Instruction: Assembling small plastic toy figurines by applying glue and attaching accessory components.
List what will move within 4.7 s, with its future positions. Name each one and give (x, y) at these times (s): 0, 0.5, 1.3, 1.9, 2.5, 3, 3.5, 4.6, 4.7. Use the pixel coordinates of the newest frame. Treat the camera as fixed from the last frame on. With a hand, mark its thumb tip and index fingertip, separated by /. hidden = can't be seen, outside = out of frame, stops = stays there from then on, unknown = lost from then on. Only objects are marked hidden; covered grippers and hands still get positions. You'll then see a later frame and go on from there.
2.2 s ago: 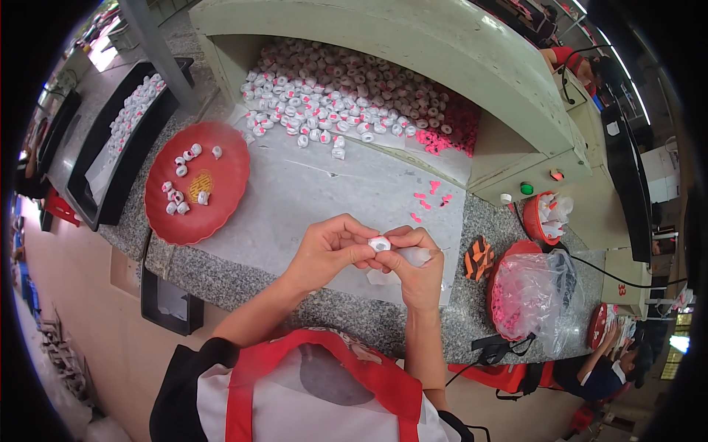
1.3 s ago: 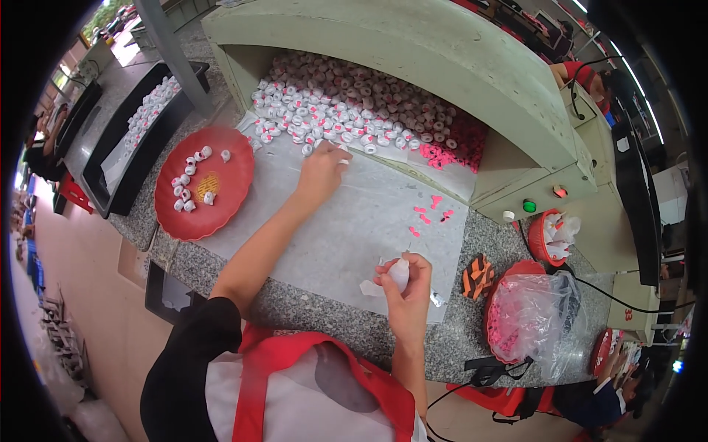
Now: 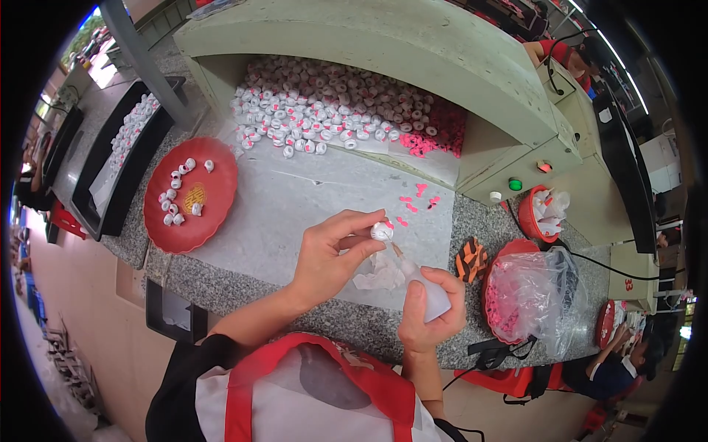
translucent glue squeeze bottle: (429, 296) (430, 300) (435, 303) (436, 309) (416, 222) (443, 250) (435, 265) (431, 279) (431, 277)
white toy figurine head: (382, 231) (382, 234) (383, 235) (383, 234) (369, 225) (378, 227) (391, 247) (398, 267) (398, 265)
small pink plastic bow: (402, 221) (402, 221) (402, 221) (402, 221) (403, 220) (414, 233) (390, 254) hidden hidden
left hand: (375, 244)/(382, 214) (374, 246)/(385, 217) (374, 246)/(382, 216) (373, 247)/(381, 217) (359, 237)/(365, 210) (373, 242)/(379, 213) (380, 260)/(394, 233) (384, 273)/(392, 251) (384, 273)/(390, 252)
right hand: (412, 283)/(428, 269) (413, 287)/(426, 275) (418, 290)/(431, 277) (419, 295)/(431, 282) (409, 226)/(418, 218) (416, 244)/(420, 236) (400, 259)/(409, 252) (394, 277)/(405, 263) (395, 276)/(405, 262)

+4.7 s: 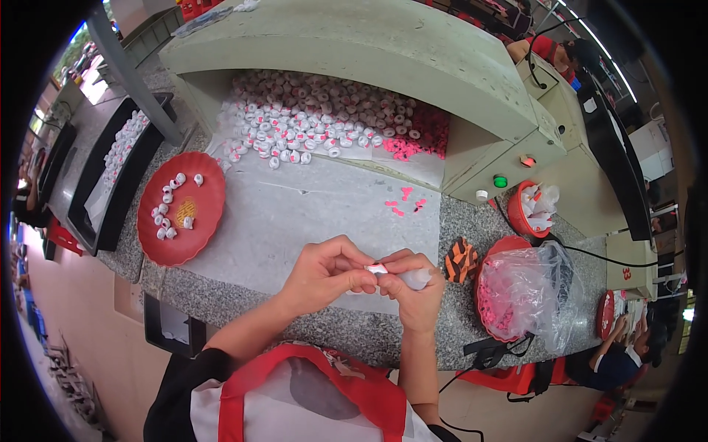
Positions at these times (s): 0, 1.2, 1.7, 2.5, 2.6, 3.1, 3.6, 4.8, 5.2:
translucent glue squeeze bottle: (415, 278) (341, 241) (373, 266) (417, 314) (414, 315) (408, 314) (408, 316) (425, 260) (419, 223)
white toy figurine head: (377, 269) (302, 238) hidden hidden hidden hidden hidden hidden hidden
white toy figurine head: hidden hidden hidden (355, 249) (356, 250) (354, 251) (354, 250) (346, 242) (337, 242)
small pink plastic bow: (397, 212) (397, 212) (397, 212) (397, 212) (397, 212) (397, 212) (397, 212) (397, 212) (385, 230)
left hand: (367, 277)/(372, 256) (291, 241)/(293, 232) (270, 152)/(267, 142) (354, 264)/(359, 232) (355, 264)/(356, 232) (352, 264)/(352, 238) (349, 263)/(353, 239) (344, 258)/(346, 232) (335, 254)/(335, 229)
right hand: (378, 280)/(388, 266) (317, 237)/(319, 240) (353, 265)/(364, 251) (408, 309)/(423, 291) (403, 311)/(416, 295) (393, 307)/(404, 295) (388, 305)/(405, 293) (418, 258)/(423, 247) (402, 225)/(410, 223)

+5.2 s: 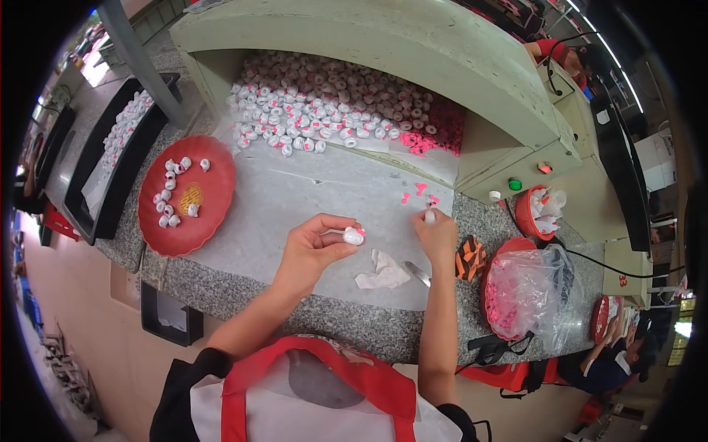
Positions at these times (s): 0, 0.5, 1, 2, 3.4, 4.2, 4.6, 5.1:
translucent glue squeeze bottle: (430, 218) (427, 269) (426, 274) (397, 264) (389, 329) (433, 259) (440, 288) (428, 231)
white toy figurine head: (354, 235) (383, 252) (389, 251) (360, 251) (357, 323) hidden hidden hidden
small pink plastic bow: (399, 223) (383, 259) (394, 255) hidden hidden hidden hidden hidden
handful of white figurine heads: hidden hidden hidden hidden hidden hidden (314, 109) (326, 150)
left hand: (352, 247)/(353, 222) (375, 263)/(384, 241) (381, 258)/(390, 241) (355, 260)/(355, 246) (347, 338)/(344, 330) (242, 176)/(240, 160) (332, 107)/(325, 93) (330, 160)/(330, 149)
right hand: (413, 218)/(421, 217) (393, 260)/(399, 255) (394, 262)/(401, 250) (362, 257)/(366, 247) (365, 327)/(365, 305) (414, 257)/(428, 241) (431, 291)/(444, 277) (420, 234)/(431, 215)

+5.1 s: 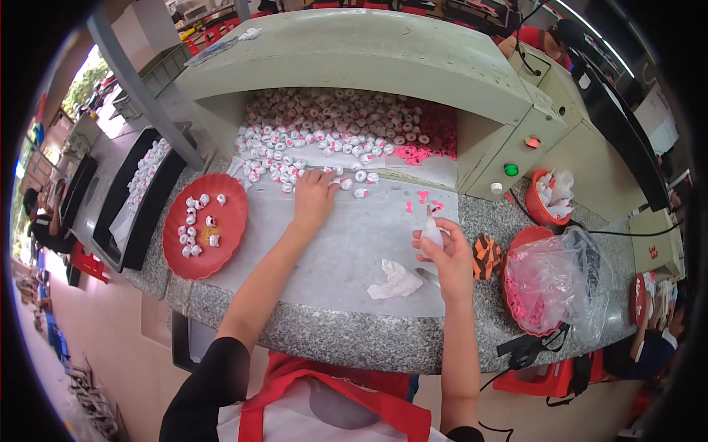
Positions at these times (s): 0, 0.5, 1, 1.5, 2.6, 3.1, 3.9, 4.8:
translucent glue squeeze bottle: (431, 234) (410, 245) (398, 301) hidden (383, 280) (422, 243) (442, 250) (397, 282)
white toy figurine head: hidden hidden (356, 221) (356, 221) (356, 221) (369, 225) (360, 233) (359, 241)
handful of white figurine heads: (332, 177) (324, 177) (318, 189) stops
orange and black striped cloth: (487, 257) (487, 257) (484, 255) (417, 281) (496, 238) stops
left hand: (336, 185)/(335, 175) (334, 189)/(335, 181) (408, 277)/(421, 280) (408, 289)/(412, 301) (391, 271)/(398, 262) (365, 218)/(372, 219) (363, 248)/(360, 224) (365, 256)/(361, 225)
right hand: (424, 237)/(433, 219) (401, 254)/(413, 233) (478, 260)/(489, 257) (420, 284)/(422, 280) (381, 293)/(385, 268) (409, 249)/(415, 232) (440, 261)/(456, 238) (396, 288)/(408, 271)

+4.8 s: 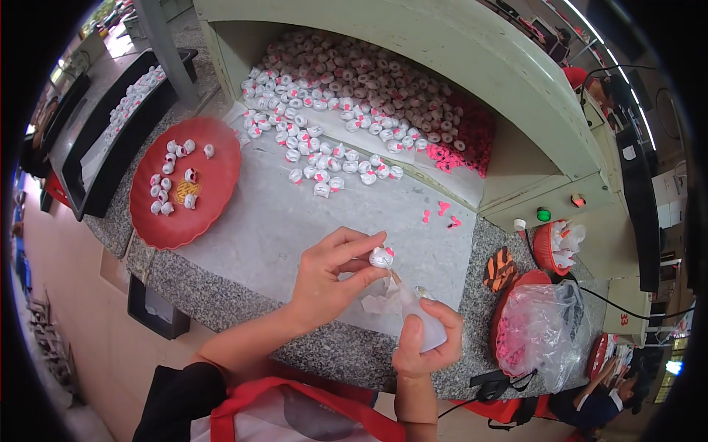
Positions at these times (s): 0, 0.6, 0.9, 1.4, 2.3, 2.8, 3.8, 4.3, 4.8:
translucent glue squeeze bottle: (423, 325) (421, 328) (427, 327) (427, 327) (473, 297) stops
left hand: (378, 271)/(384, 234) (373, 270)/(384, 236) (372, 269)/(381, 235) (375, 270)/(387, 238) (372, 262)/(379, 234) (378, 257)/(382, 233) (381, 266)/(384, 243) (389, 266)/(391, 242) (386, 262)/(388, 241)
right hand: (411, 320)/(427, 304) (405, 320)/(418, 306) (410, 317)/(421, 304) (410, 316)/(423, 302) (462, 300)/(473, 290) (356, 436)/(351, 428) (357, 383)/(366, 373) (344, 378)/(347, 366) (335, 367)/(334, 355)

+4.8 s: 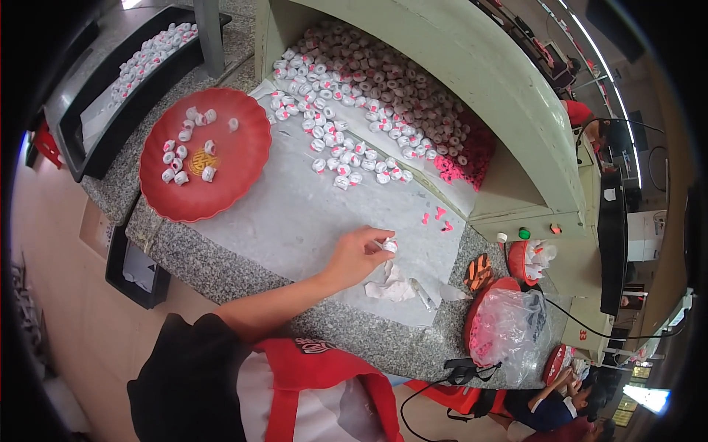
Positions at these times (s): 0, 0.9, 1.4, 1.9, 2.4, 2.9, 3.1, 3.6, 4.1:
white toy figurine head: (389, 245) (383, 244) (377, 237) (376, 236) (378, 238) (377, 237) (377, 237) hidden hidden
orange lighter: hidden hidden (364, 389) (464, 340) (484, 301) (474, 301) (473, 300) hidden hidden
left hand: (389, 253)/(392, 235) (385, 255)/(389, 235) (376, 246)/(380, 227) stops
right hand: (322, 344)/(321, 333) (352, 362)/(347, 350) (369, 389)/(369, 370) (468, 339)/(469, 324) (483, 307)/(466, 324) (483, 300)/(467, 315) stops

